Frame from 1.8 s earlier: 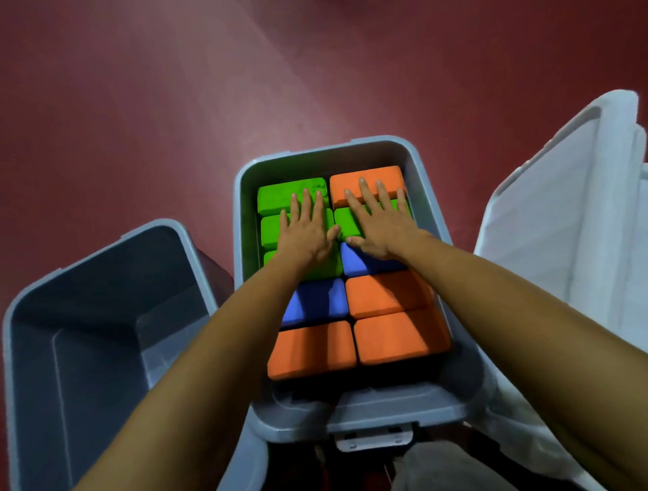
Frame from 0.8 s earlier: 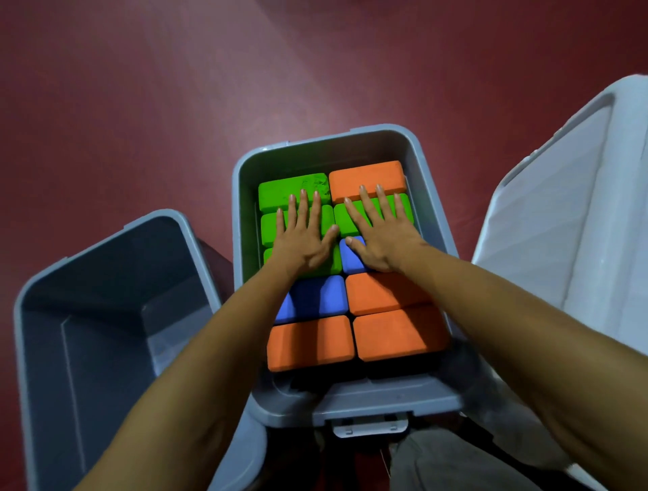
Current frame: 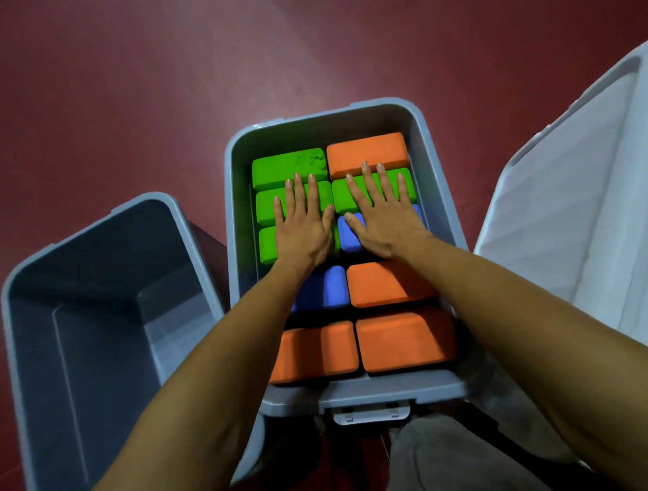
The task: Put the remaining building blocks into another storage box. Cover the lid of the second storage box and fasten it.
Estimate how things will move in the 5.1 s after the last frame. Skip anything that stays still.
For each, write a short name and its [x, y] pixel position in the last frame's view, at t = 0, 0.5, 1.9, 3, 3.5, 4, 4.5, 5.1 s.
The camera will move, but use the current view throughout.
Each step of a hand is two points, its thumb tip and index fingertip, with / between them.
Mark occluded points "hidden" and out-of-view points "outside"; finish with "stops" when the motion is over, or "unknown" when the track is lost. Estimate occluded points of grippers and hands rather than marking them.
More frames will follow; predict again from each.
white plastic box lid: [572, 233] [572, 233] [572, 233] [572, 233] [588, 215] [591, 216] [589, 212] [558, 216]
left hand: [328, 208]/[307, 180] [334, 248]/[315, 213] [338, 271]/[325, 250] [489, 258]/[466, 200] [608, 325]/[619, 254] [581, 331]/[606, 259] [587, 356]/[576, 324] [585, 322]/[521, 325]
right hand: [349, 213]/[354, 175] [353, 255]/[374, 216] [364, 264]/[370, 245] [508, 278]/[550, 209] [576, 307]/[645, 281] [599, 319]/[616, 323] [588, 301]/[639, 255] [588, 281]/[629, 228]

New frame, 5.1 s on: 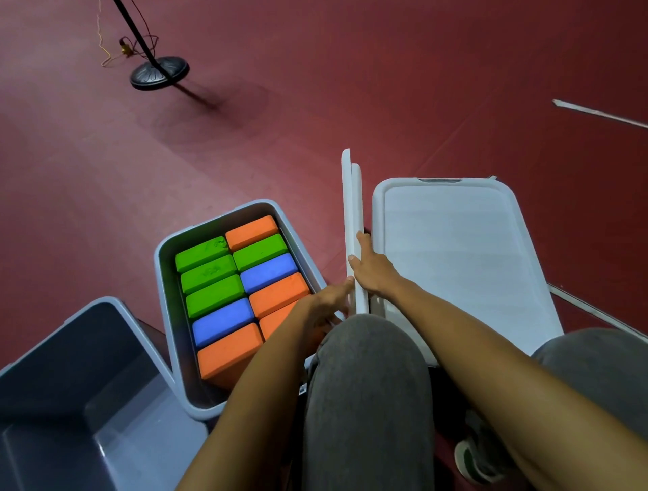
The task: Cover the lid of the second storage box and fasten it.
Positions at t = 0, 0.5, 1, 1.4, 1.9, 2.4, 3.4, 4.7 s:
white plastic box lid: [350, 236] [357, 234] [349, 233] [332, 233] [289, 227] [194, 230] [225, 295] [244, 293]
left hand: [354, 277]/[346, 296] [355, 279]/[346, 283] [347, 294]/[340, 282] [336, 256]/[337, 256] [286, 235]/[284, 218] [210, 247]/[206, 216] [310, 345]/[288, 301] [271, 375]/[241, 340]
right hand: [349, 258]/[358, 230] [354, 267]/[360, 246] [340, 266]/[356, 262] [325, 234]/[329, 239] [271, 220]/[285, 226] [169, 225]/[211, 236] [287, 302]/[301, 300] [290, 363]/[285, 322]

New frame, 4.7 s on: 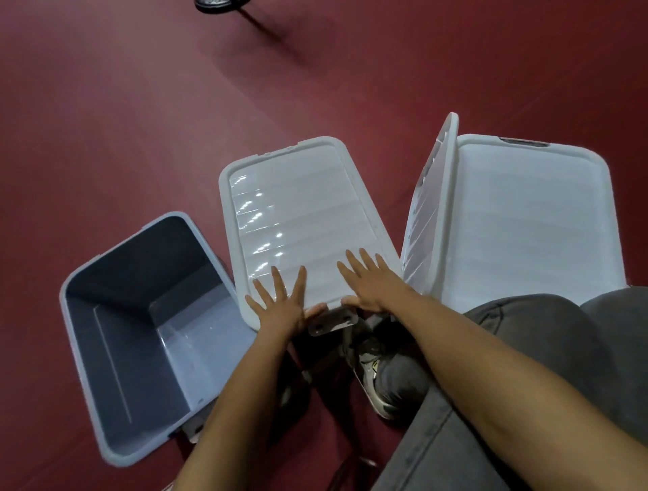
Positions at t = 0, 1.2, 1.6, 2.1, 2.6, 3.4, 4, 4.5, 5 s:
white plastic box lid: [304, 228] [299, 229] [300, 229] [300, 227] [301, 225] [303, 223] [301, 216] stops
left hand: [325, 303]/[300, 268] [333, 333]/[299, 270] [318, 322]/[300, 271] [329, 332]/[300, 272] [325, 301]/[298, 257] [285, 191]/[276, 172] [301, 148]/[283, 155] [300, 146]/[282, 151] [298, 144]/[282, 150]
right hand: [342, 297]/[341, 259] [334, 316]/[320, 273] [327, 299]/[326, 283] [318, 290]/[319, 279] [308, 279]/[306, 253] [287, 194]/[293, 172] [287, 203]/[295, 177] stops

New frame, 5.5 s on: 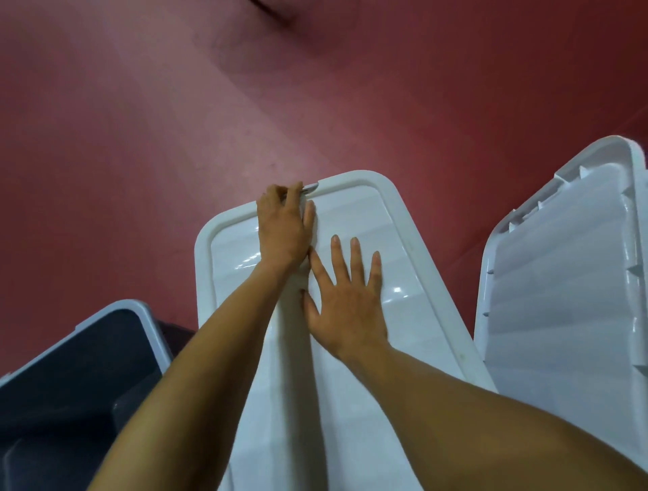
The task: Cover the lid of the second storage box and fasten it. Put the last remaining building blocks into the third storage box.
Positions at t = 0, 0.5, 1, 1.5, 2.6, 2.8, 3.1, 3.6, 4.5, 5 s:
left hand: [309, 200]/[299, 185] [340, 253]/[335, 206] outside unknown
right hand: [301, 292]/[318, 248] [368, 277]/[364, 218] outside unknown

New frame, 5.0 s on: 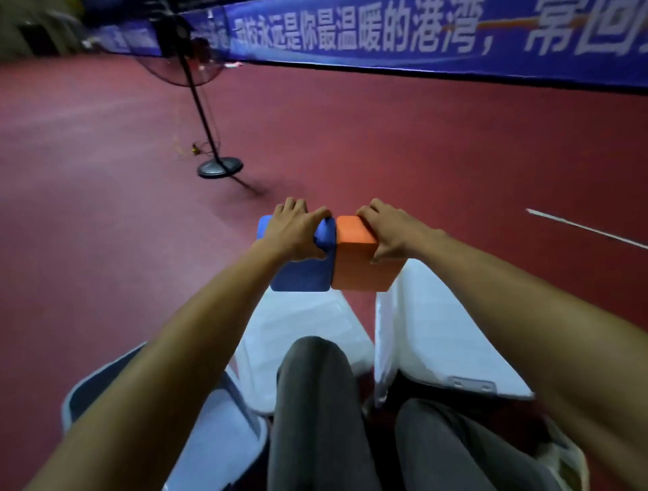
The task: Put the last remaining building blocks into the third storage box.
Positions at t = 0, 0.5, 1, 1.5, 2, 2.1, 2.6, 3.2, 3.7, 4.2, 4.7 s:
blue foam block: [298, 253] [113, 333] [73, 369] [77, 391] [86, 382] [91, 390] [116, 398] [124, 402] [120, 408] stops
orange foam block: [367, 253] [202, 302] [167, 330] [167, 347] [161, 346] [162, 353] [179, 363] [179, 371] [177, 366] stops
left hand: [323, 256]/[325, 215] [151, 325]/[137, 285] [113, 355]/[96, 317] [113, 374]/[98, 334] [112, 375]/[102, 342] [116, 383]/[105, 351] [132, 393]/[122, 365] [142, 392]/[128, 368] [162, 373]/[150, 357] [253, 358]/[246, 345] [433, 357]/[417, 337]
right hand: [374, 265]/[361, 220] [204, 305]/[180, 275] [168, 330]/[142, 299] [168, 342]/[140, 318] [164, 342]/[137, 323] [165, 347]/[139, 330] [180, 357]/[159, 344] [178, 358]/[159, 346] [166, 373]/[159, 349] [263, 355]/[253, 340] [443, 371]/[431, 347]

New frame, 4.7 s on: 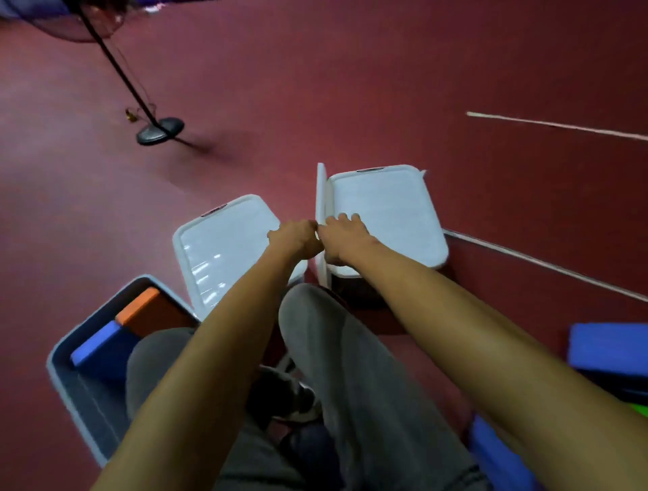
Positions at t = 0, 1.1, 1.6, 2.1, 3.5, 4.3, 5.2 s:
blue foam block: [500, 461] [500, 461] [500, 470] [557, 449] [501, 214] [250, 175] [63, 361]
blue foam block: [610, 354] [610, 354] [610, 354] [610, 354] [532, 245] [323, 161] [151, 316]
left hand: [325, 241]/[317, 230] [583, 429]/[591, 413] [503, 437]/[510, 413] [574, 439]/[557, 400] [479, 222]/[499, 181] [245, 182]/[240, 132] [59, 373]/[40, 342]
right hand: [333, 249]/[325, 234] [591, 440]/[593, 437] [521, 452]/[537, 433] [574, 419]/[576, 393] [575, 250]/[573, 216] [331, 161]/[316, 128] [130, 311]/[99, 289]

